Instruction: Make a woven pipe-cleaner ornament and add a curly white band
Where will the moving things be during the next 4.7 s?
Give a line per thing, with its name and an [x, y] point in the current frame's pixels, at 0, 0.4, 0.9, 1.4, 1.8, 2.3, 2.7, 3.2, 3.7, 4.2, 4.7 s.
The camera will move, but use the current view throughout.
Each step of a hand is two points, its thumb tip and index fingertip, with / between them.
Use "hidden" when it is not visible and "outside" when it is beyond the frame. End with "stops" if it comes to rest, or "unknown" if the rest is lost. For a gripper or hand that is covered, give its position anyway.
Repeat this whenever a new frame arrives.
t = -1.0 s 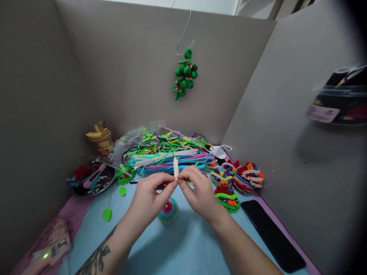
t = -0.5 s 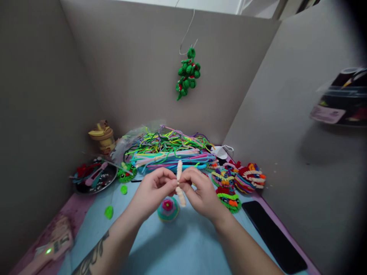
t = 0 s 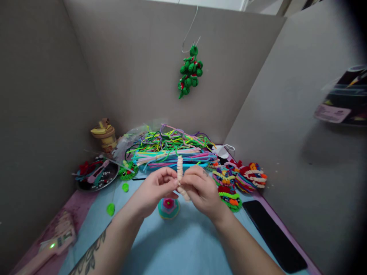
curly white pipe-cleaner band: [180, 180] [181, 178] [182, 170] [181, 171] [186, 169] [187, 173] [185, 176] [178, 182] [179, 187] [178, 189] [177, 180]
left hand: [182, 182]/[177, 181] [182, 178]/[179, 182] [182, 178]/[181, 183] [178, 177]/[177, 185] [176, 179]/[179, 183] [175, 182]/[183, 178] [176, 178]/[180, 176] stops
right hand: [184, 183]/[178, 186] [184, 180]/[181, 183] [184, 179]/[181, 181] [183, 178]/[184, 180] [179, 178]/[181, 180] [180, 178]/[180, 179] [178, 177]/[182, 179] [177, 178]/[178, 181] [184, 172]/[179, 173] [176, 180]/[177, 179] [179, 180]/[177, 183]

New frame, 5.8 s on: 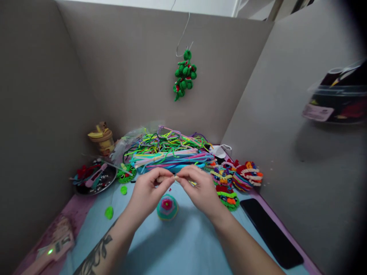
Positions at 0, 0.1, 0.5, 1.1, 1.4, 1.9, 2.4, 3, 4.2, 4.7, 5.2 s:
curly white pipe-cleaner band: [175, 178] [176, 179] [174, 177] [170, 177] [171, 179] [168, 175] [168, 173] [168, 176] [168, 180] stops
left hand: [174, 179]/[173, 179] [175, 179]/[173, 180] [173, 177]/[171, 174] [176, 179]/[175, 175] [177, 181]/[175, 178] [173, 176]/[168, 173] [173, 173]/[168, 171] [176, 177]/[172, 174] [177, 180]/[176, 178] stops
right hand: [178, 178]/[176, 181] [177, 179]/[175, 182] [179, 177]/[176, 179] [180, 178]/[178, 181] [180, 178]/[178, 182] [177, 176]/[175, 173] [175, 178]/[173, 176] [181, 176]/[174, 178] [181, 180]/[172, 180] [181, 179]/[178, 182] [179, 182]/[179, 186]

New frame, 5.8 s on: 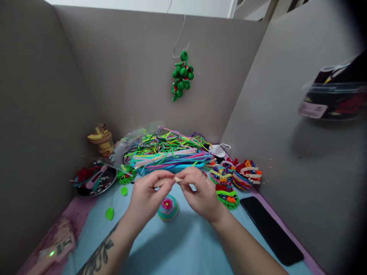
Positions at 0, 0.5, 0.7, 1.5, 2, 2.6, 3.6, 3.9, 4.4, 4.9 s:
curly white pipe-cleaner band: [174, 180] [173, 181] [173, 180] [175, 179] [175, 181] [175, 180] [180, 202] [178, 209] [179, 206] [174, 211]
left hand: [173, 180]/[173, 178] [170, 181]/[171, 181] [172, 180]/[172, 178] [176, 181]/[175, 179] [178, 185]/[177, 184] [173, 179]/[171, 174] [164, 214]/[162, 197] [171, 219]/[169, 194] [157, 203]/[160, 195] [172, 214]/[172, 209]
right hand: [183, 182]/[181, 189] [180, 184]/[179, 190] [180, 183]/[178, 186] [182, 179]/[178, 183] [180, 180]/[175, 187] [179, 179]/[178, 178] [185, 203]/[182, 199] [183, 207]/[182, 202] [182, 208]/[181, 204] [179, 214]/[178, 210]

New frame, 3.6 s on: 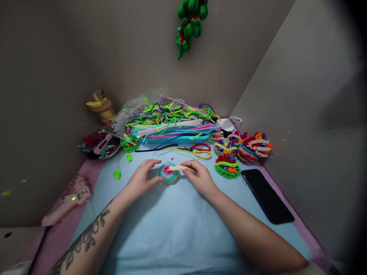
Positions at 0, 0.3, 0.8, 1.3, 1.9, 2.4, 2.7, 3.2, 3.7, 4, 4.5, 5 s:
curly white pipe-cleaner band: [179, 168] [177, 174] [178, 172] [173, 175] [172, 175] [169, 169] [169, 167] stops
left hand: [164, 177]/[162, 163] [170, 182]/[169, 161] [157, 168]/[160, 162] [171, 177]/[172, 174] [171, 175]/[170, 175] [163, 168]/[164, 167] [164, 167]/[168, 167] [164, 164]/[168, 164] [165, 169]/[173, 165] [164, 169]/[173, 165] [161, 172]/[172, 166] [157, 179]/[171, 167]
right hand: [184, 170]/[181, 166] [181, 173]/[181, 169] [180, 173]/[180, 170] [178, 178]/[176, 174] [174, 177]/[172, 175] [179, 169]/[179, 168] [178, 164]/[179, 163] [179, 162]/[177, 160] stops

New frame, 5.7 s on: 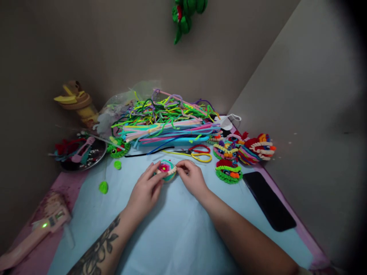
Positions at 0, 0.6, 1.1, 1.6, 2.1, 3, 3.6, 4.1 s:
curly white pipe-cleaner band: [169, 173] [170, 176] [163, 178] [173, 179] [171, 191] [180, 189] [174, 184] [176, 187]
round pastel woven ornament with pink center: [166, 170] [168, 172] [165, 170] [169, 176] [173, 185] [168, 184] [165, 181] [165, 179]
left hand: [161, 182]/[169, 173] [169, 182]/[171, 174] [164, 179]/[161, 171] [169, 188]/[167, 180] [168, 186]/[166, 172] [167, 190]/[167, 184] [165, 194]/[170, 192] [161, 192]/[169, 191]
right hand: [179, 168]/[176, 169] [180, 172]/[178, 169] [174, 186]/[176, 174] [180, 175]/[181, 172] [177, 184]/[176, 184] [179, 181]/[178, 181] [179, 184]/[173, 184] [179, 186]/[174, 188]

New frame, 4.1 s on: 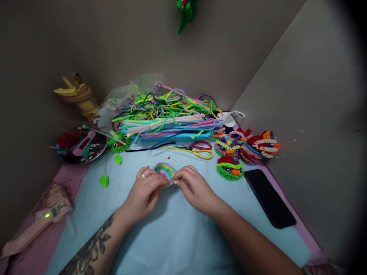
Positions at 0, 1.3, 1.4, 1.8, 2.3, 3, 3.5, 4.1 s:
curly white pipe-cleaner band: [175, 182] [173, 181] [173, 181] [173, 182] [174, 182] [174, 194] [175, 206] [173, 177]
round pastel woven ornament with pink center: [165, 173] [166, 172] [166, 172] [166, 172] [165, 172] [168, 172] [165, 180] [173, 163]
left hand: [161, 187]/[169, 186] [166, 186]/[169, 186] [166, 186]/[168, 186] [165, 185]/[168, 185] [165, 183]/[167, 182] [164, 185]/[171, 186] [161, 186]/[169, 184] [170, 187]/[169, 178]
right hand: [178, 181]/[173, 183] [175, 180]/[171, 180] [174, 180]/[171, 180] [175, 181]/[171, 183] [173, 183]/[170, 181] [175, 182]/[172, 186] [172, 195]/[167, 190] [175, 173]/[179, 174]

